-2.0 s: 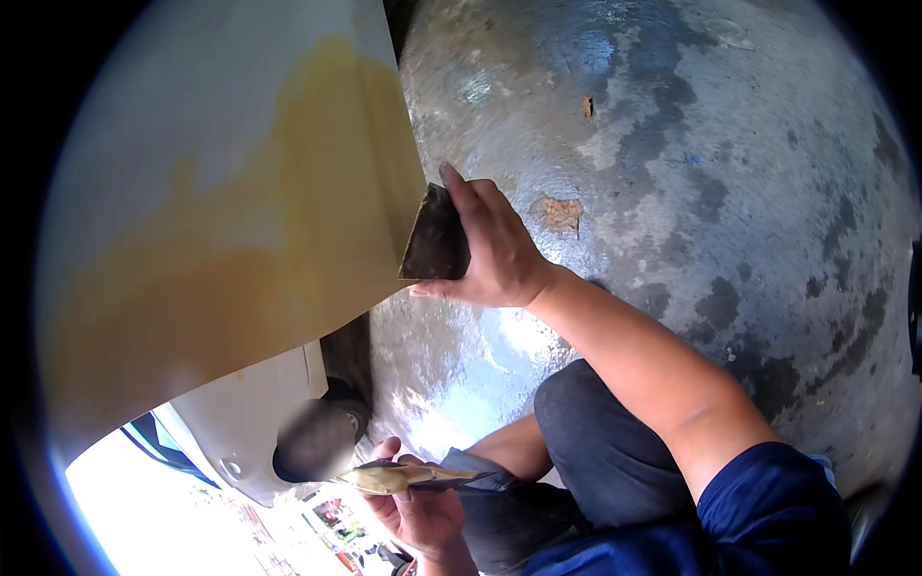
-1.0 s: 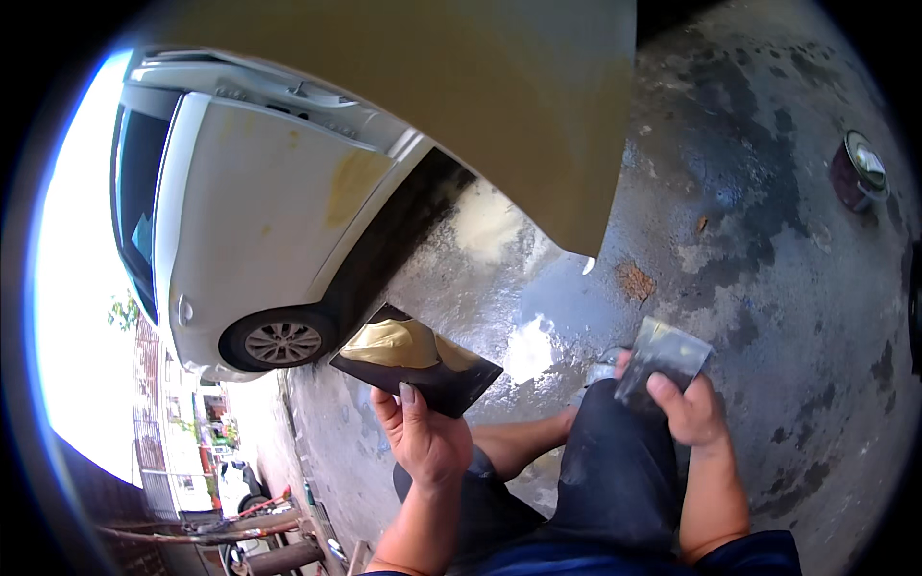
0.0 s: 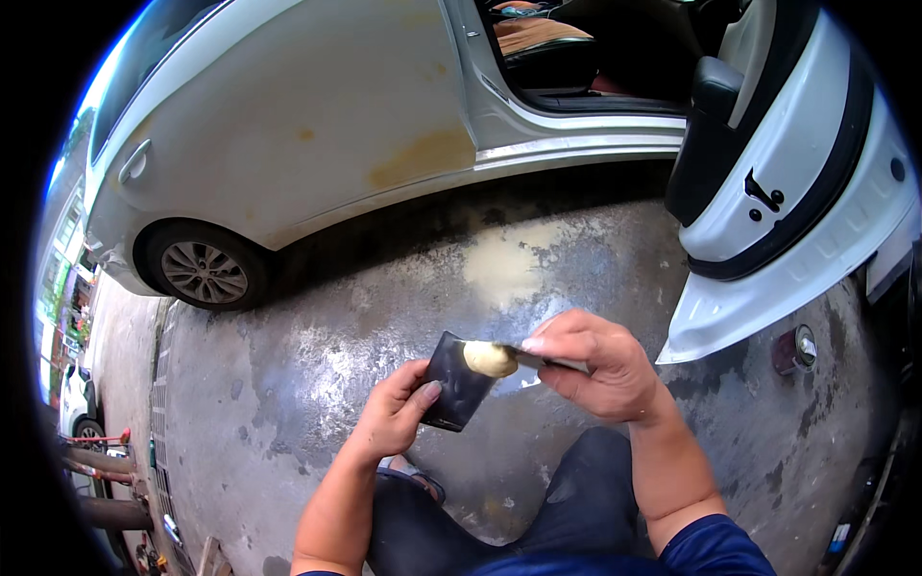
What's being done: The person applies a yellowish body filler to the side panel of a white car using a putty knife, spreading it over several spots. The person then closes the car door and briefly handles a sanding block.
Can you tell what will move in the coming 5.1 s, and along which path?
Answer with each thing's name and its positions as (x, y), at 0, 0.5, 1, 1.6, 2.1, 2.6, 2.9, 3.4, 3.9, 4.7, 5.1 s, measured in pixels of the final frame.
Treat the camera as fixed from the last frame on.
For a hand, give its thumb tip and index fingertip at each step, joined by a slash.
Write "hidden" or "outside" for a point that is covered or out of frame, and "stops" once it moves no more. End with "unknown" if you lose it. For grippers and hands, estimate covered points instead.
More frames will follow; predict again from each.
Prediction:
metal scraper plate with a blob of yellow filler: (461, 380) (374, 287) (339, 229) (347, 251) (324, 198) (350, 264) (347, 284) (350, 286) stops
dark metal putty spreader: (542, 359) (442, 251) (386, 241) (458, 179) (449, 189) (406, 176) (399, 180) (392, 185) (393, 185) (413, 167) (424, 158)
left hand: (440, 394)/(450, 371) (355, 291)/(370, 271) (324, 248)/(328, 230) (332, 256)/(342, 241) (311, 201)/(319, 189) (338, 267)/(346, 257) (335, 287)/(343, 277) (340, 289)/(348, 280) (341, 290)/(349, 282) stops
right hand: (543, 379)/(525, 350) (449, 283)/(437, 253) (384, 270)/(385, 246) (447, 181)/(463, 177) (444, 197)/(453, 191) (399, 193)/(397, 175) (391, 195)/(389, 177) (387, 200)/(384, 181) (388, 201)/(384, 183) (405, 186)/(402, 166) (418, 179)/(413, 158)

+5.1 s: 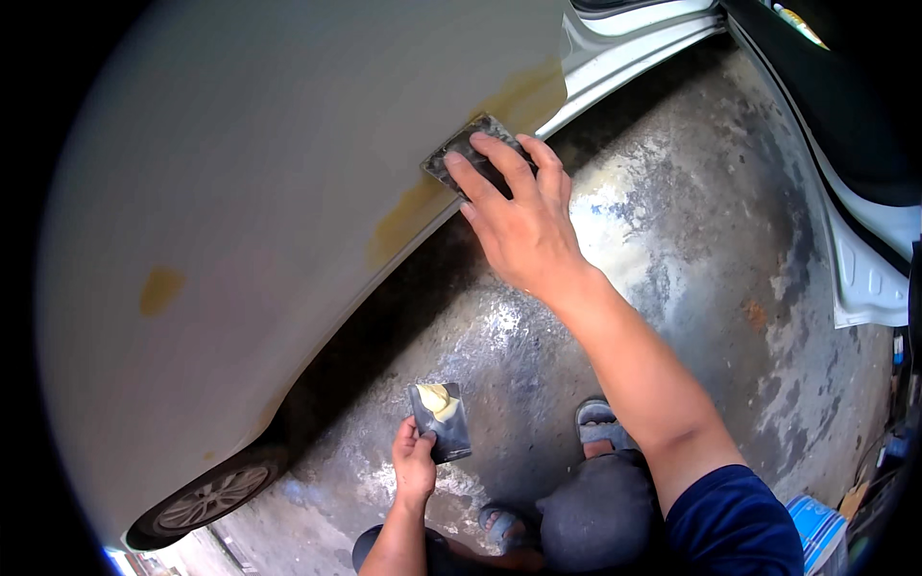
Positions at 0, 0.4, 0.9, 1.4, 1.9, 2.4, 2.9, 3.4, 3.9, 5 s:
metal scraper plate with a blob of yellow filler: (439, 420) (444, 418) (444, 414) (447, 415) (445, 414) (447, 413) (445, 416) (434, 364) (438, 295) (467, 366)
dark metal putty spreader: (477, 161) (496, 189) (481, 206) (460, 225) (495, 192) (497, 179) (521, 115) (542, 200) (512, 299) (532, 127)
left hand: (431, 437)/(431, 414) (435, 431)/(436, 408) (434, 425)/(435, 406) (436, 426)/(436, 406) (434, 426)/(436, 406) (436, 424)/(437, 407) (436, 428)/(436, 409) (431, 390)/(417, 355) (442, 359)/(423, 303) (463, 400)/(449, 355)
right hand: (478, 211)/(456, 172) (495, 225)/(475, 190) (485, 246)/(458, 214) (468, 261)/(444, 224) (500, 230)/(474, 195) (504, 216)/(476, 184) (521, 158)/(500, 116) (540, 250)/(527, 207) (530, 341)/(507, 306) (528, 165)/(515, 123)

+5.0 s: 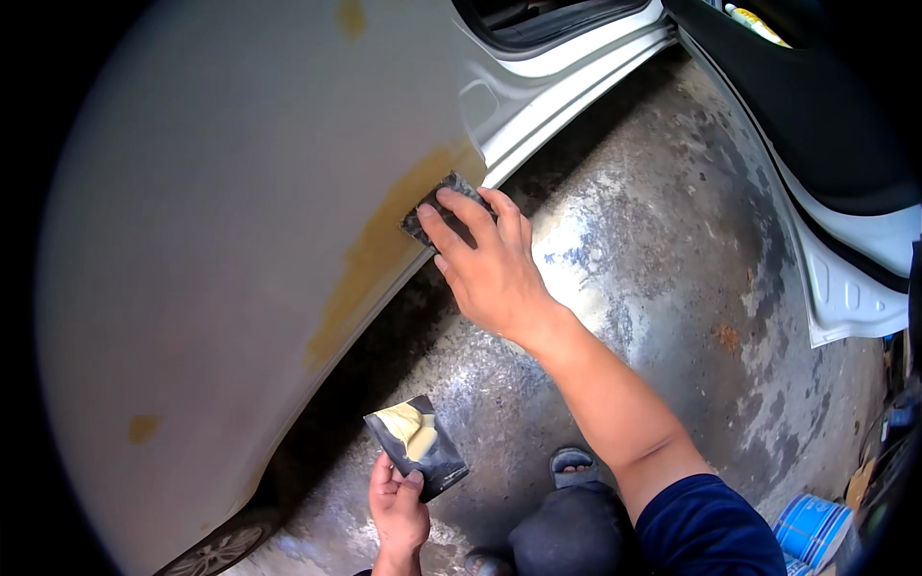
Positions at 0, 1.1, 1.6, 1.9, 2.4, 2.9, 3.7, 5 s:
metal scraper plate with a blob of yellow filler: (418, 446) (368, 452) (372, 455) (372, 462) (365, 469) (369, 463) (361, 437) (395, 432)
dark metal putty spreader: (448, 215) (416, 238) (386, 256) (411, 295) (402, 316) (416, 289) (450, 303) (480, 170)
left hand: (417, 477)/(401, 437) (371, 486)/(345, 442) (375, 488)/(347, 446) (374, 494)/(347, 452) (366, 499)/(339, 458) (370, 494)/(346, 454) (368, 473)/(339, 430) (402, 470)/(375, 427)
right hand: (450, 254)/(429, 215) (433, 283)/(396, 239) (401, 304)/(371, 258) (421, 332)/(392, 296) (415, 344)/(387, 311) (424, 321)/(396, 288) (456, 347)/(441, 304) (485, 217)/(466, 170)

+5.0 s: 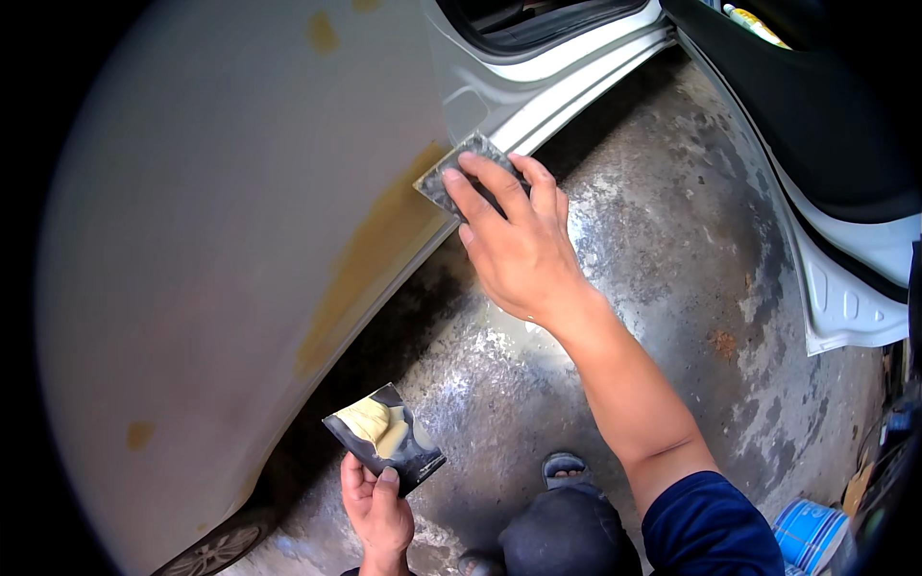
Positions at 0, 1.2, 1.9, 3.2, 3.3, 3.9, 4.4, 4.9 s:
metal scraper plate with a blob of yellow filler: (385, 438) (395, 419) (379, 418) (381, 417) (379, 414) (367, 370) (354, 409) (362, 404)
dark metal putty spreader: (468, 179) (482, 209) (464, 158) (487, 210) (499, 213) (481, 339) (493, 193) (483, 185)
left hand: (391, 475)/(365, 432) (398, 458)/(373, 412) (383, 456)/(347, 404) (383, 455)/(351, 408) (383, 453)/(349, 403) (381, 422)/(339, 371) (365, 453)/(321, 405) (371, 449)/(327, 401)
right hand: (473, 226)/(453, 179) (480, 247)/(466, 211) (472, 220)/(453, 167) (490, 246)/(474, 209) (498, 261)/(486, 219) (500, 398)/(481, 357) (498, 241)/(486, 199) (488, 231)/(475, 194)

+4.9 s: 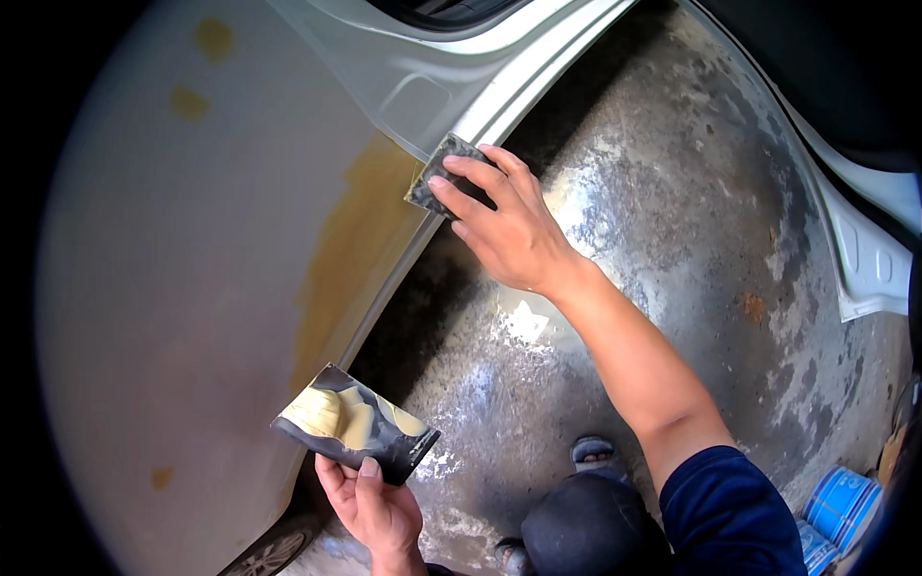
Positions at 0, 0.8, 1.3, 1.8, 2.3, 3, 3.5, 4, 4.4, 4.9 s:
metal scraper plate with a blob of yellow filler: (357, 423) (363, 419) (368, 410) (359, 417) (361, 419) (365, 427) (382, 432) (384, 435) (407, 426) (353, 489)
dark metal putty spreader: (449, 177) (395, 152) (458, 200) (434, 250) (437, 213) (519, 202) (448, 184) (403, 135) (517, 486) (556, 487)
left hand: (368, 467)/(325, 423) (371, 460)/(326, 407) (375, 451)/(334, 402) (369, 460)/(322, 405) (369, 459)/(327, 409) (371, 464)/(329, 413) (389, 469)/(348, 417) (391, 473)/(350, 421) (415, 472)/(392, 408) (400, 558)/(333, 467)
right hand: (466, 225)/(439, 190) (437, 211)/(387, 165) (471, 243)/(444, 208) (463, 308)/(430, 265) (464, 257)/(427, 221) (526, 228)/(512, 188) (492, 213)/(458, 179) (456, 180)/(427, 131) (538, 467)/(495, 435) (574, 496)/(570, 452)

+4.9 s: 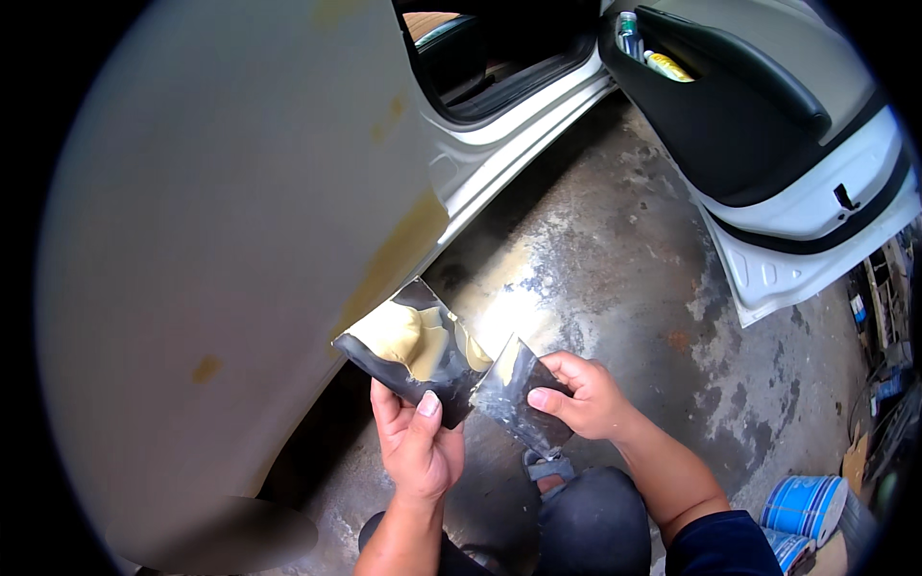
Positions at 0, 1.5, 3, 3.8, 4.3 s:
metal scraper plate with a blob of yellow filler: (413, 350) (387, 378) hidden hidden hidden
dark metal putty spreader: (521, 396) (491, 355) (436, 244) (426, 257) (401, 286)
left hand: (434, 403)/(399, 343) (367, 427)/(342, 378) unknown
right hand: (534, 398)/(528, 373) (504, 399)/(490, 367) (435, 258)/(442, 236) (429, 275)/(428, 246) (401, 306)/(402, 276)

